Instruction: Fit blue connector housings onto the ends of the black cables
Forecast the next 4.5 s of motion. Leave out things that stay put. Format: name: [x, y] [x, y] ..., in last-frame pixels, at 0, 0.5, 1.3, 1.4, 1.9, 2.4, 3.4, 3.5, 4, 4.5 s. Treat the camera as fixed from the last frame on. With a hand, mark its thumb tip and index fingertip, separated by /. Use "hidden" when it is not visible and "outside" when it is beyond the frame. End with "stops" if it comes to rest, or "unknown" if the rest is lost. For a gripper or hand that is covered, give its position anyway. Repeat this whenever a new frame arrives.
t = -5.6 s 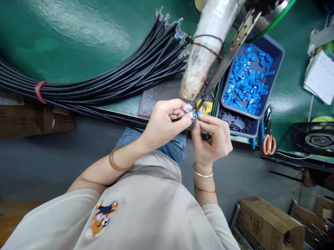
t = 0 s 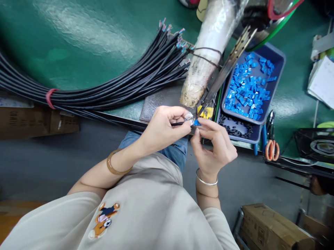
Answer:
black cable: [132, 125] [131, 127] [132, 127] [131, 127] [130, 129] [125, 131] [126, 131] stops
blue connector housing: [196, 123] [197, 122] [197, 122] [195, 124] [203, 137] [194, 133] [195, 130] [196, 131] [195, 127] [196, 131]
left hand: [191, 124]/[189, 128] [192, 122]/[189, 128] [191, 123]/[189, 128] [190, 124]/[188, 129] [187, 134]/[190, 136] [185, 140]/[185, 141] [184, 135]/[182, 141] [184, 135]/[181, 142] [186, 134]/[183, 138] [190, 133]/[185, 138]
right hand: [196, 130]/[196, 135] [197, 128]/[197, 130] [197, 130]/[197, 134] [196, 130]/[196, 136] [229, 132]/[229, 135] [194, 131]/[191, 135] [195, 132]/[194, 131] [197, 134]/[197, 126] [190, 136]/[190, 135] [205, 140]/[208, 138]

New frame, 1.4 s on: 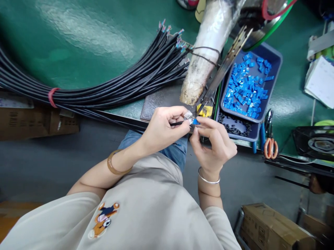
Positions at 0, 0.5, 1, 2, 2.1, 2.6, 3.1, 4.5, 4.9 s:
black cable: [133, 125] [131, 127] [126, 129] [127, 129] [127, 129] [127, 128] [128, 127] [134, 124] [134, 125]
blue connector housing: [195, 122] [203, 134] [194, 131] [195, 128] [195, 128] [195, 125] [196, 129] [197, 120] [197, 120]
left hand: [190, 122]/[188, 127] [187, 131]/[190, 134] [185, 138]/[185, 139] [184, 133]/[182, 139] [184, 133]/[181, 140] [186, 131]/[183, 136] [190, 131]/[185, 136] [191, 119]/[186, 126] [192, 119]/[188, 125]
right hand: [196, 128]/[196, 133] [228, 129]/[228, 132] [194, 129]/[191, 133] [195, 130]/[194, 129] [197, 132]/[197, 124] [190, 134]/[190, 133] [204, 137]/[208, 135] [196, 130]/[196, 134] [196, 130]/[196, 132]

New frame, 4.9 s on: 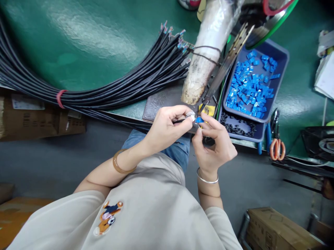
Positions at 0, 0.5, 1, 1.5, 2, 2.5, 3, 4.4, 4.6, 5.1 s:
blue connector housing: [199, 120] [198, 121] [200, 118] [201, 116] [200, 116] [199, 117] [200, 130] [199, 131] [198, 129] [198, 121]
thin silver solder wire: [199, 126] [198, 126] [199, 123] hidden hidden hidden hidden hidden [223, 129] [210, 124]
left hand: [193, 118]/[189, 125] [193, 121]/[188, 127] [193, 116]/[189, 123] [195, 114]/[191, 121] [194, 115]/[191, 121] [193, 116]/[190, 123] [191, 134]/[185, 135] [191, 137]/[188, 138] [189, 134]/[188, 136] [191, 124]/[189, 128]
right hand: [197, 130]/[198, 132] [197, 131]/[199, 133] [198, 128]/[199, 131] [198, 127]/[199, 128] [198, 126]/[197, 128] [198, 128]/[198, 132] [206, 131]/[206, 130] [195, 137]/[193, 139] [231, 150]/[242, 146] [198, 131]/[199, 131]

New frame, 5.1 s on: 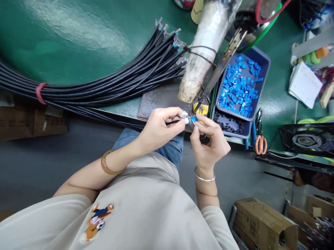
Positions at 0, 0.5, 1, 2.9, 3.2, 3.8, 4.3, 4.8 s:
blue connector housing: [194, 119] [197, 115] [196, 115] [159, 135] [159, 135] hidden hidden hidden
black cable: hidden hidden hidden [139, 98] [136, 86] [103, 131] [132, 129] [126, 128]
thin silver solder wire: [205, 122] [195, 119] [194, 119] hidden [253, 145] [236, 80] [220, 110] [209, 102]
left hand: [186, 122]/[185, 126] [188, 116]/[185, 121] [188, 117]/[184, 122] [158, 99]/[156, 100] [142, 88]/[139, 86] [168, 154]/[166, 152] [189, 133]/[187, 136] [189, 129]/[180, 134]
right hand: [194, 129]/[195, 128] [195, 124]/[197, 125] [195, 124]/[196, 124] [229, 137]/[229, 141] [257, 157]/[247, 150] [228, 123]/[230, 124] [228, 130]/[232, 130] [196, 131]/[194, 123]

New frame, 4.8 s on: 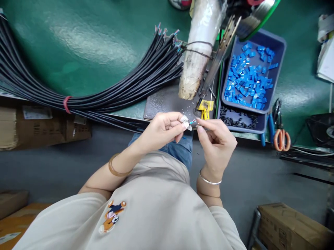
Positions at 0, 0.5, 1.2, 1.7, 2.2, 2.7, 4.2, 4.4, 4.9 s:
black cable: [133, 128] [132, 130] [133, 129] [124, 131] [128, 132] stops
small black plastic clip: hidden hidden hidden hidden [234, 118] [201, 124] [194, 127] [193, 128] [192, 131]
thin silver solder wire: [211, 97] [211, 99] [209, 102] [235, 111] [239, 83] hidden hidden hidden hidden
left hand: [192, 126]/[184, 132] [192, 131]/[185, 136] [190, 132]/[189, 134] [186, 143]/[183, 147] [190, 133]/[191, 134] [192, 126]/[187, 126] [192, 132]/[191, 132] [191, 132]/[188, 132] [185, 134]/[183, 132]
right hand: [200, 127]/[197, 120] [197, 128]/[193, 124] [196, 128]/[195, 128] [244, 127]/[242, 125] [234, 118]/[234, 119] [202, 125]/[203, 124] [195, 126]/[196, 125] [194, 127]/[195, 127] [194, 129]/[197, 131]

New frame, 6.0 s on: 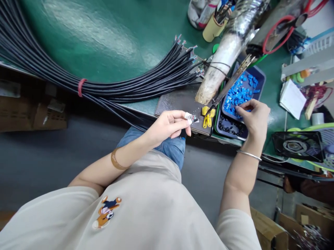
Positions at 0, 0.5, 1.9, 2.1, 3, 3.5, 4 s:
black cable: [135, 125] [145, 125] [146, 125] [145, 125] [146, 125] stops
blue connector housing: [237, 108] [220, 129] [203, 127] [201, 128] [217, 127] [214, 126] [204, 126]
small black plastic clip: [195, 119] [200, 129] [199, 131] [199, 131] [200, 124] stops
thin silver solder wire: [224, 132] [216, 139] hidden hidden hidden hidden [206, 130]
left hand: [195, 123]/[192, 125] [198, 130]/[194, 132] [194, 135]/[194, 134] [197, 135]/[195, 135] [199, 127]/[196, 126] [200, 125]/[196, 125] [201, 125]/[196, 125]
right hand: [236, 108]/[240, 110] [221, 128]/[224, 131] [201, 133]/[205, 132] [200, 134]/[202, 133] [224, 132]/[217, 132] [211, 129]/[213, 130] [204, 133]/[206, 132]

